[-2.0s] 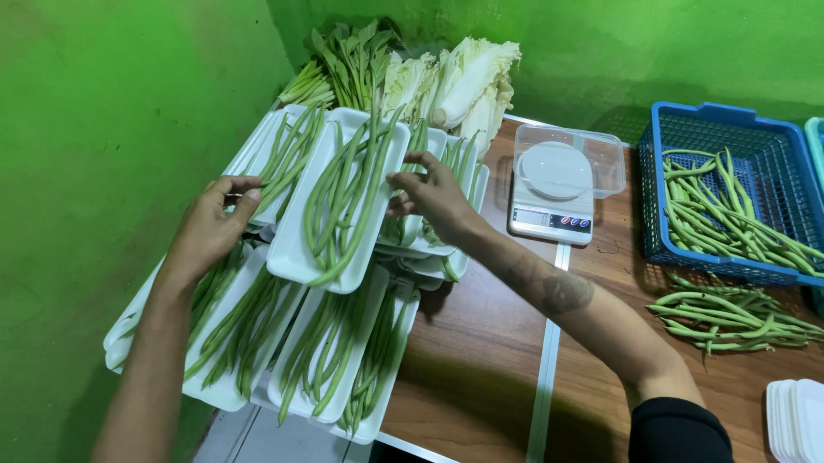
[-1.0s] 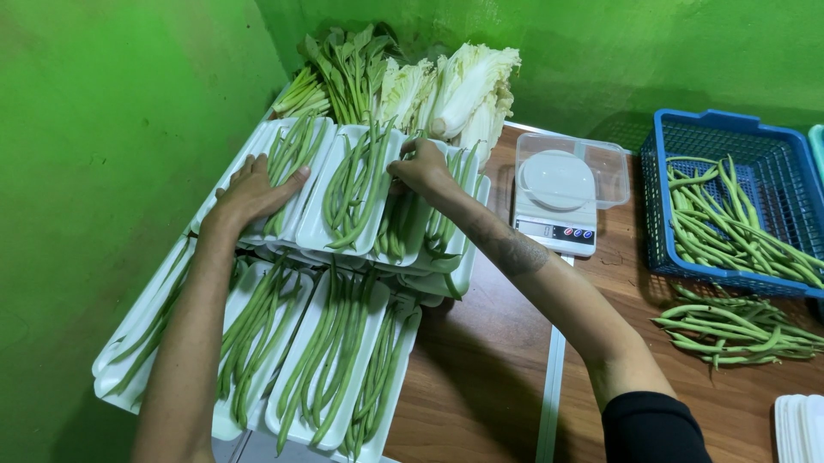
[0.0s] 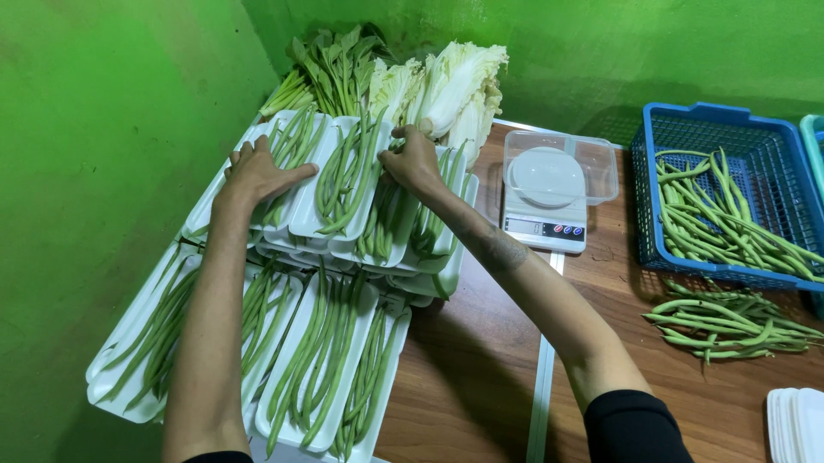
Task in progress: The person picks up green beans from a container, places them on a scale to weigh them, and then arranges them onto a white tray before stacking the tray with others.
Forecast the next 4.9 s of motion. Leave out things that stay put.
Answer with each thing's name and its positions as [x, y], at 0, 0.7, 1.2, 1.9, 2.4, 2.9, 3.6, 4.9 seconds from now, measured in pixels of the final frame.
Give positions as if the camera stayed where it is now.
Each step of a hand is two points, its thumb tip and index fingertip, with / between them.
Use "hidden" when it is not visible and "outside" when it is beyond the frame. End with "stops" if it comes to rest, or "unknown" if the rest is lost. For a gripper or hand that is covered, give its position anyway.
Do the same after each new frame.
white foam tray filled with green beans: [340, 179] [362, 219] stops
empty white foam tray: hidden outside outside outside [799, 320] [697, 337] [724, 362] [724, 362]
left hand: [323, 169]/[264, 147] [560, 256]/[556, 225] [597, 264]/[590, 243] [583, 234]/[568, 205] [660, 285]/[670, 263] [619, 236]/[627, 217] [613, 238]/[607, 219] [673, 247]/[672, 263]
right hand: [382, 157]/[391, 135] [712, 341]/[705, 316] [797, 443]/[786, 421] outside [673, 278]/[677, 264] [558, 307]/[552, 300] [672, 290]/[685, 265] [762, 210]/[749, 196]

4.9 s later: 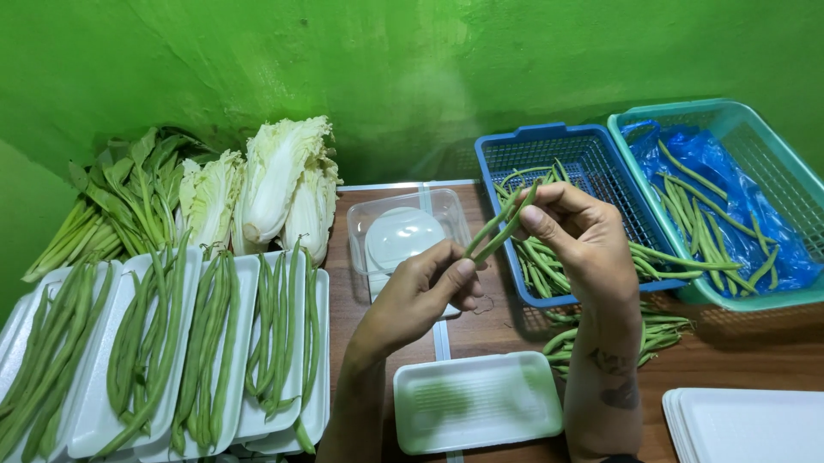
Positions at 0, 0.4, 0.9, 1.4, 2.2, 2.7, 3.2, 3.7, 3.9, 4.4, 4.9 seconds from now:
green bean: [505, 234] [474, 266] [555, 216] [476, 207] [468, 221] [459, 224] [442, 240] [430, 245] stops
green bean: [491, 225] [442, 208] [451, 223] [369, 201] [373, 210] [359, 199] [429, 227] [455, 265] [471, 254] [481, 234] [420, 227]
left hand: [472, 264]/[482, 275] [485, 238]/[489, 235] [476, 272]/[479, 268] [393, 220]/[403, 208] [398, 227]/[399, 223] [368, 217]/[361, 195] [407, 234]/[426, 235] [471, 262]/[478, 258] [475, 263]/[481, 263] [431, 253]/[459, 260] [380, 221]/[358, 186]
right hand: [526, 211]/[517, 199] [482, 241]/[479, 237] [642, 164]/[630, 171] [571, 192]/[563, 185] [543, 207]/[530, 211] [531, 210]/[522, 206] [464, 210]/[452, 203] [475, 246]/[468, 241] [494, 234]/[490, 227] [547, 214]/[548, 208] [459, 231]/[457, 211]

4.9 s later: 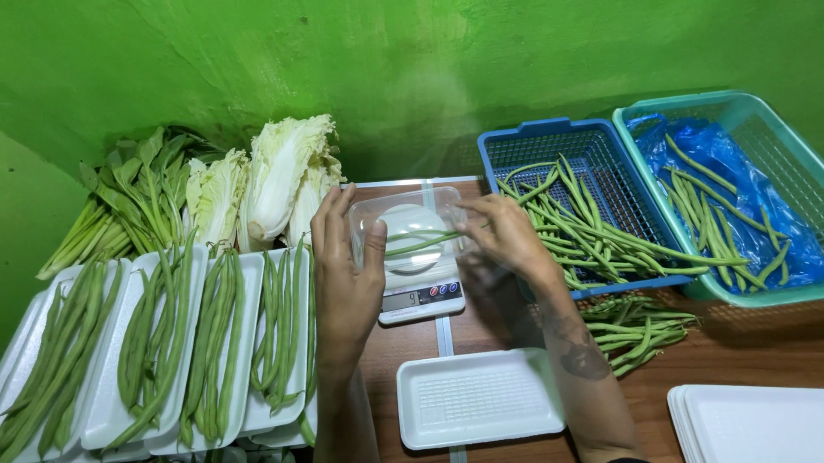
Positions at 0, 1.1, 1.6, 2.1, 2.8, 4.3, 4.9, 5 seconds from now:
green bean: hidden [612, 214] [500, 236] [474, 300] [572, 227] [422, 248] stops
green bean: hidden [624, 222] [531, 272] [456, 341] [438, 354] [468, 320] [553, 244] [562, 245]
left hand: [378, 221]/[356, 186] [467, 247]/[468, 232] [503, 250]/[521, 227] [496, 265]/[520, 265] [490, 268]/[498, 278] [478, 241]/[511, 247] [498, 286]/[501, 303] [492, 287]/[499, 300]
right hand: [460, 230]/[459, 209] [622, 230]/[615, 213] [517, 260]/[488, 273] [507, 242]/[492, 223] [651, 181]/[653, 184] [494, 241]/[490, 234] [606, 190]/[609, 200] [624, 184]/[627, 196]

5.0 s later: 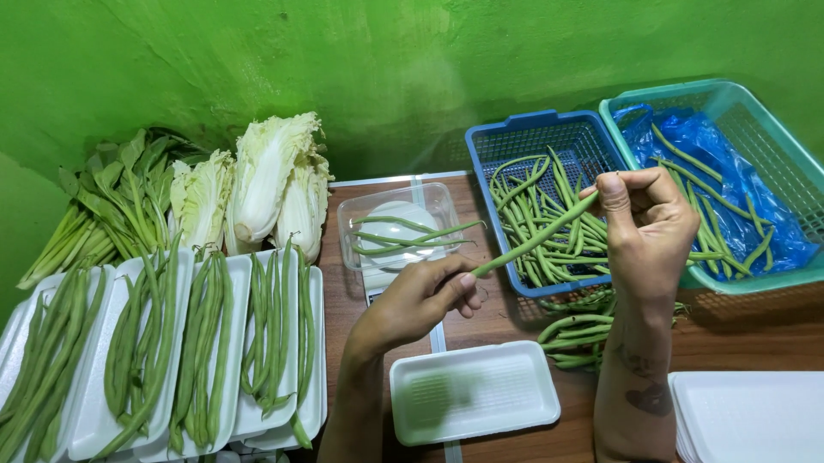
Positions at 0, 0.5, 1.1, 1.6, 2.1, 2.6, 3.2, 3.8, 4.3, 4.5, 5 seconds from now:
green bean: [538, 237] [475, 211] [407, 230] [407, 230] [407, 230] [407, 230] [407, 230] [407, 230] [407, 230] [407, 230] hidden
green bean: hidden hidden hidden hidden [524, 195] [511, 241] [448, 291] [472, 318] [520, 230] [548, 229] [503, 215]
left hand: [473, 281]/[481, 294] [415, 233]/[447, 249] [349, 215]/[351, 189] [351, 218]/[373, 209] [380, 220]/[399, 214] [437, 233]/[445, 219] [462, 244]/[469, 250] [476, 251]/[486, 260] [492, 282]/[493, 279] [492, 301]/[494, 303] [431, 258]/[444, 268]
right hand: [601, 174]/[605, 186] [534, 218]/[521, 220] [479, 182]/[476, 177] [497, 217]/[494, 210] [522, 198]/[528, 196] [513, 244]/[506, 243] [477, 262]/[465, 236] [473, 239]/[467, 237] [568, 179]/[565, 183] [633, 159]/[629, 165] [599, 179]/[588, 164]

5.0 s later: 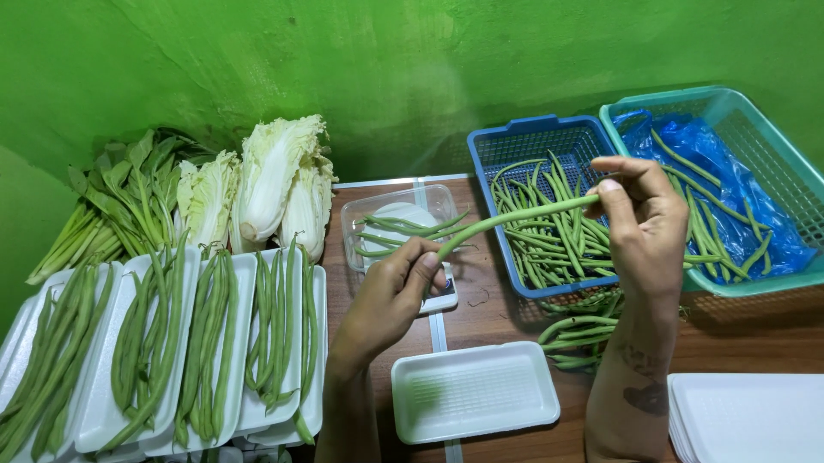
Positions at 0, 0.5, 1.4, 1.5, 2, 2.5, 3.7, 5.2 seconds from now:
green bean: [512, 215] [417, 203] [424, 236] [424, 236] [424, 236] [424, 236] hidden hidden
green bean: hidden hidden [562, 174] [592, 165] [486, 286] [473, 326] [426, 199] hidden
left hand: [438, 258]/[451, 268] [381, 229]/[368, 196] [419, 248]/[411, 213] [423, 248]/[420, 215] [479, 260]/[491, 254] [502, 273]/[509, 284] [407, 241]/[384, 197] [427, 244]/[440, 235]
right hand: [604, 182]/[593, 168] [472, 206]/[473, 203] [558, 179]/[557, 171] [592, 164]/[589, 148] [483, 305]/[472, 208] [497, 259]/[488, 258] [466, 207]/[465, 199] [636, 137]/[636, 138]

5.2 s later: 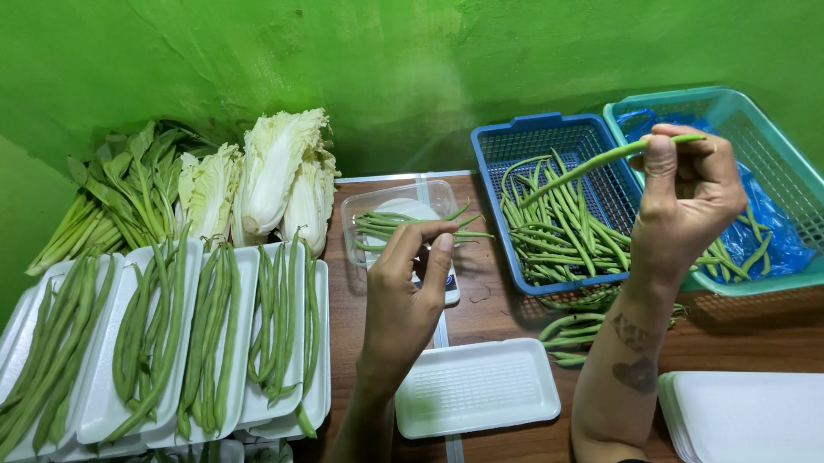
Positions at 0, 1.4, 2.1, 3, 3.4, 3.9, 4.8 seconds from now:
green bean: [605, 157] [563, 239] [491, 235] [434, 227] stops
green bean: hidden hidden hidden hidden hidden [572, 162] [458, 321]
left hand: [447, 239]/[458, 230] [500, 307]/[505, 298] [430, 255]/[441, 257] [390, 236]/[387, 214] [391, 240]/[388, 216] [406, 241]/[402, 216] [490, 262]/[492, 262]
right hand: [658, 134]/[657, 135] [637, 164]/[621, 173] [550, 242]/[536, 208] [503, 188]/[497, 179] [523, 230]/[533, 230] [557, 173]/[557, 165] [483, 243]/[480, 245]

